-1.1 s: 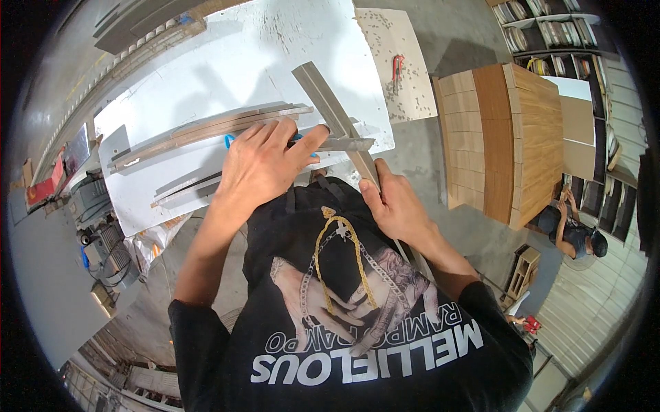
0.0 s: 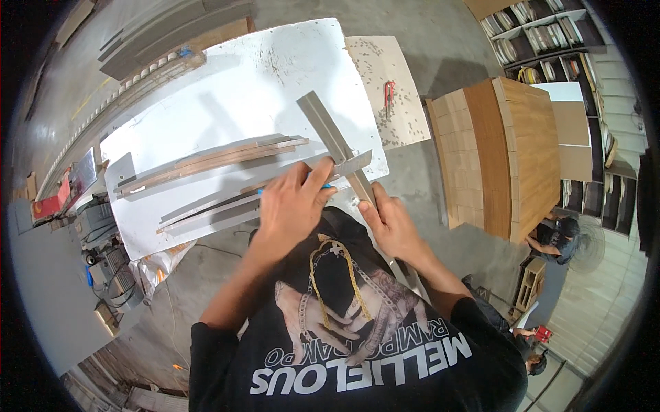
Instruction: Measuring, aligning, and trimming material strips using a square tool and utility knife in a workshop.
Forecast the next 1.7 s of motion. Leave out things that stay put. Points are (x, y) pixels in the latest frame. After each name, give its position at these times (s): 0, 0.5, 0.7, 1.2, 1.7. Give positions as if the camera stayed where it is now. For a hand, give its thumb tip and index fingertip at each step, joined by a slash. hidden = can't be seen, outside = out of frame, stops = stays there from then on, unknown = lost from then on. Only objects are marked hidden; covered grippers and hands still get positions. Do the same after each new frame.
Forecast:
blue-handled knife: (332, 172) (319, 178) (316, 179) (315, 174) (320, 163)
long grey-brown trim strip: (363, 188) (360, 196) (359, 196) (347, 188) (344, 182)
left hand: (332, 189)/(328, 162) (306, 186)/(313, 163) (304, 192)/(310, 164) (321, 188)/(310, 165) (322, 181)/(317, 165)
right hand: (360, 202)/(369, 200) (357, 209)/(369, 201) (356, 208)/(369, 198) (344, 207)/(359, 201) (342, 199)/(356, 198)

